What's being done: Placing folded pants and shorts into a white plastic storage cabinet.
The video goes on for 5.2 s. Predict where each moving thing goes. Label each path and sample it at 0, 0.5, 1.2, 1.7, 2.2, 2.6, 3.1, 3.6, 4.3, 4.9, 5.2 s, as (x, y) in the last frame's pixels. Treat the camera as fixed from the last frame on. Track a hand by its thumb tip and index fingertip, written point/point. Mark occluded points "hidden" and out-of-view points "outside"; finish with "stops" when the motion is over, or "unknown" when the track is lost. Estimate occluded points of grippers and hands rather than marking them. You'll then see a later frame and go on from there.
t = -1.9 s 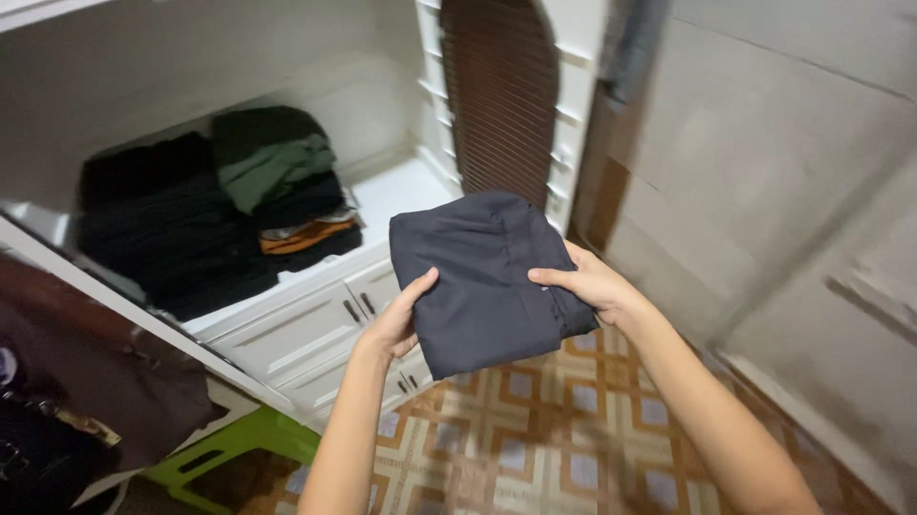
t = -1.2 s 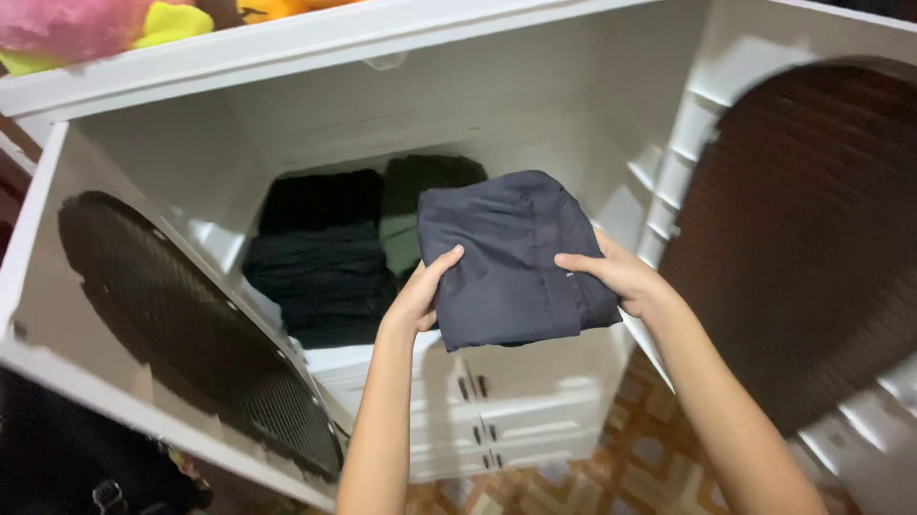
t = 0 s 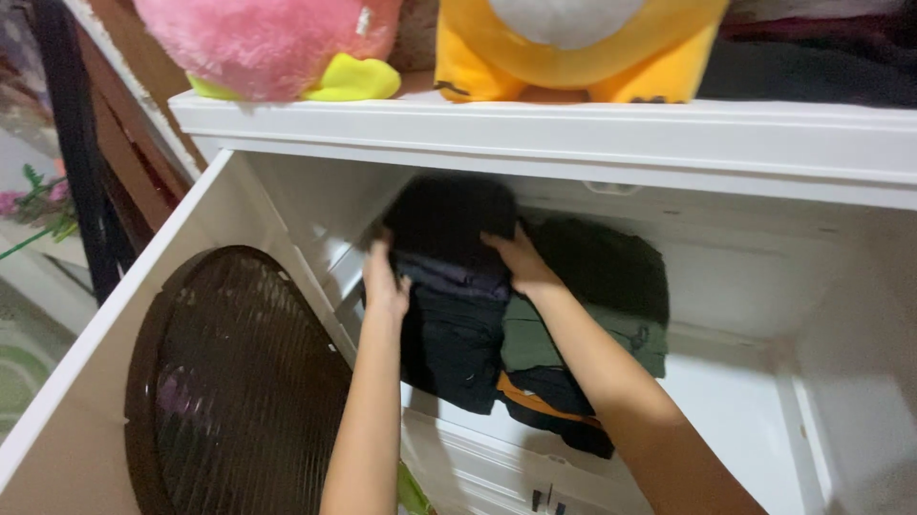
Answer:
dark gray folded pants: (450, 233) (450, 253) (467, 259) stops
left hand: (363, 232)/(375, 236) (421, 265)/(388, 248) (501, 299)/(477, 273) (681, 428)/(666, 383) outside outside outside unknown
right hand: (480, 228)/(495, 209) (461, 252)/(468, 217) (537, 309)/(544, 272) (714, 446)/(722, 409) outside outside outside unknown

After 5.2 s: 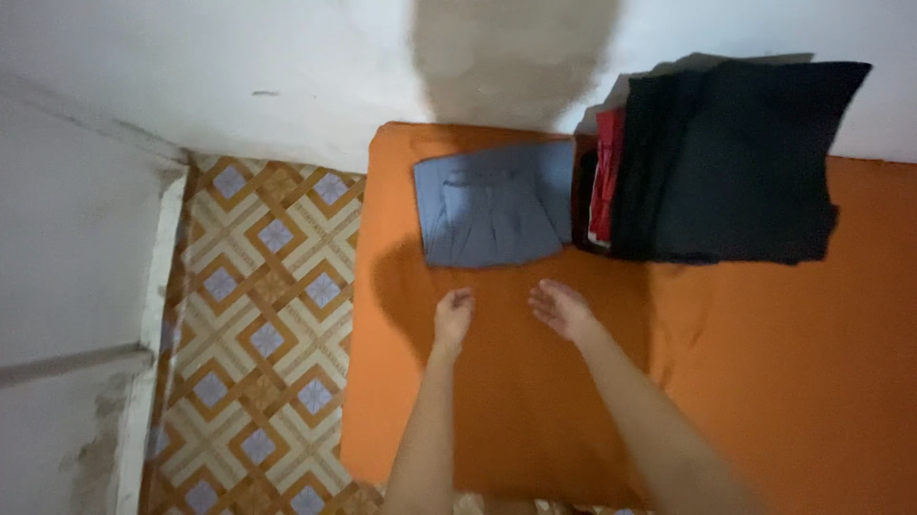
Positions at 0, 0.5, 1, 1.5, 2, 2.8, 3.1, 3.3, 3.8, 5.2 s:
blue-gray folded pants: (493, 205) (515, 202) (519, 183) (495, 254) outside outside outside outside hidden hidden
left hand: (469, 301)/(468, 291) (501, 250)/(494, 253) (512, 196)/(496, 191) (463, 265)/(442, 242) outside outside outside outside unknown
right hand: (541, 281)/(541, 280) (547, 235)/(547, 247) (582, 215)/(570, 234) (626, 261)/(607, 276) (612, 416)/(548, 369) outside outside outside unknown

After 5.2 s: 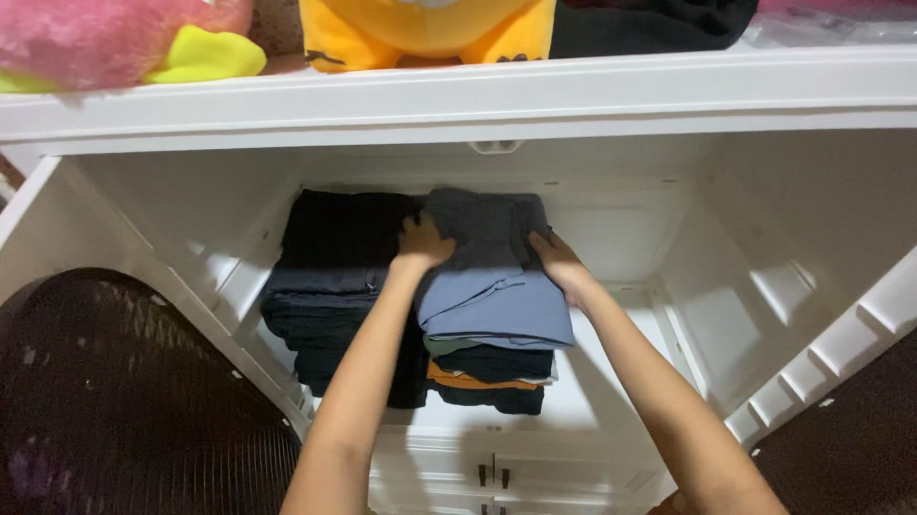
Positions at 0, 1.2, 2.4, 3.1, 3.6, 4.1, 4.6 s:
blue-gray folded pants: (491, 269) (490, 265) (510, 285) (510, 285) (510, 285) hidden hidden
left hand: (454, 241)/(420, 211) (500, 349)/(503, 256) (589, 486)/(586, 425) outside outside outside unknown
right hand: (531, 234)/(529, 235) (524, 341)/(527, 252) (671, 508)/(667, 439) outside outside unknown

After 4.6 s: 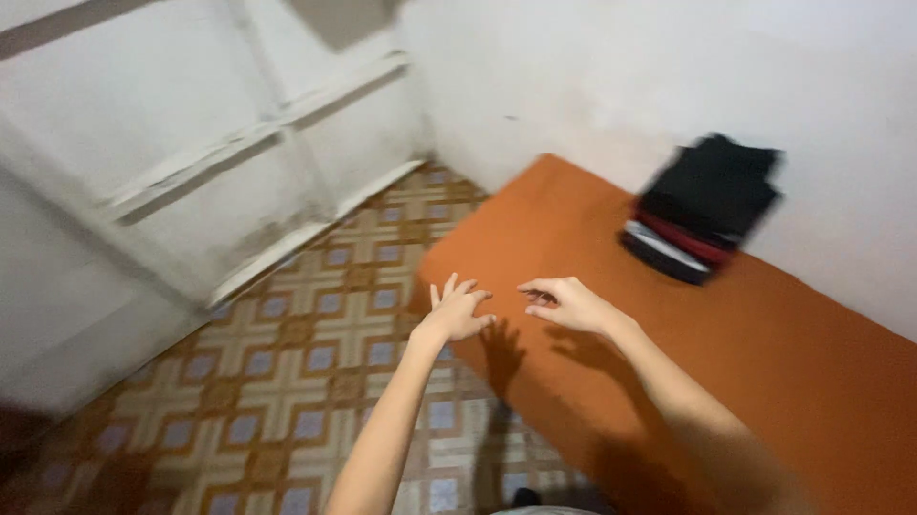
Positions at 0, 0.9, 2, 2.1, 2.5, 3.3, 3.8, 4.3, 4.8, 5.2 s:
plain black folded shorts: (712, 189) (712, 189) (706, 165) (709, 163) (711, 170) (725, 162) (710, 165) (617, 179) (424, 240) (282, 317)
left hand: (493, 322)/(489, 294) (632, 243)/(630, 241) (689, 200)/(681, 201) (688, 191)/(681, 197) (687, 190)/(684, 186) (698, 158)/(701, 146) (665, 167)/(667, 151) (568, 194)/(555, 166) (385, 266)/(363, 232) (248, 355)/(218, 318)
right hand: (531, 311)/(522, 288) (675, 277)/(676, 274) (681, 204)/(697, 196) (690, 202)/(702, 198) (692, 217)/(699, 225) (774, 205)/(746, 202) (751, 192)/(741, 191) (659, 178)/(639, 178) (476, 203)/(457, 204) (344, 254)/(324, 260)

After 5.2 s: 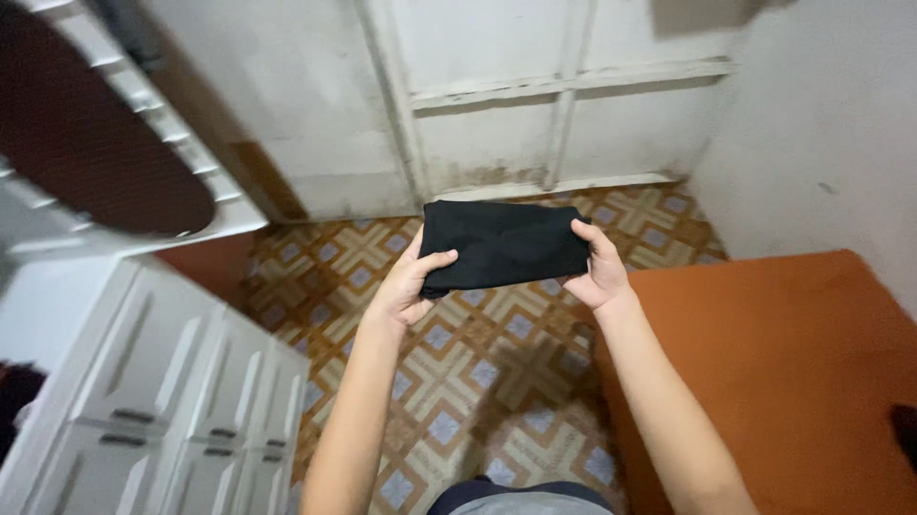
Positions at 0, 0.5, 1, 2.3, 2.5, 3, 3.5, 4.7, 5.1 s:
plain black folded shorts: (504, 246) (353, 260) (247, 242) (24, 270) (26, 262) (24, 281) (57, 296) (44, 285) (44, 285)
left hand: (454, 259)/(449, 215) (319, 288)/(307, 250) (227, 290)/(198, 268) (32, 326)/(29, 329) (33, 310)/(33, 309) (44, 315)/(32, 331) (109, 349)/(81, 344) (139, 308)/(105, 314) (171, 315)/(140, 312)
right hand: (578, 224)/(555, 219) (423, 218)/(405, 219) (300, 202)/(288, 211) (60, 234)/(56, 237) (49, 234)/(50, 239) (79, 260)/(77, 261) (120, 275)/(111, 274) (138, 286)/(127, 281) (172, 275)/(154, 271)

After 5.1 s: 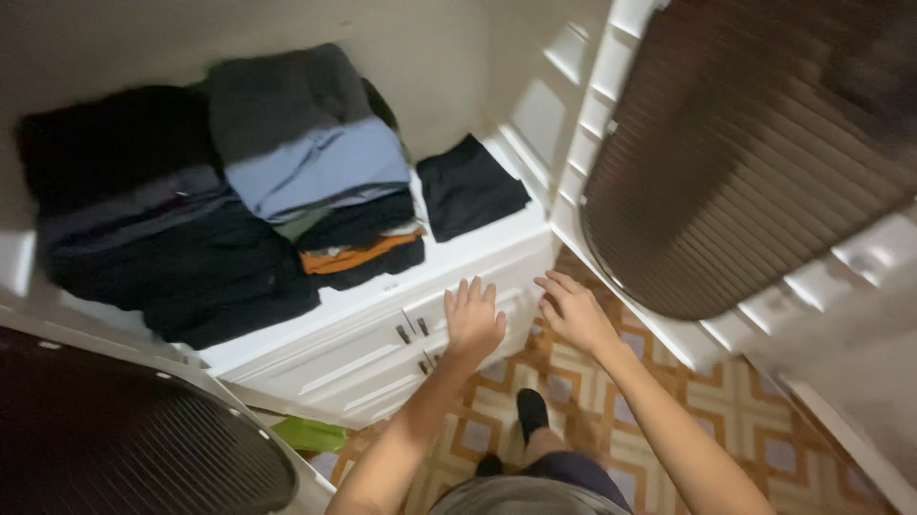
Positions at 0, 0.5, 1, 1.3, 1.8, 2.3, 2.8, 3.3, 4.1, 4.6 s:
left hand: (502, 316)/(490, 284) (560, 358)/(552, 347) (665, 464)/(652, 447) outside/(745, 503) outside outside outside outside unknown
right hand: (545, 303)/(538, 278) (633, 370)/(631, 343) outside/(804, 480) outside outside outside outside unknown

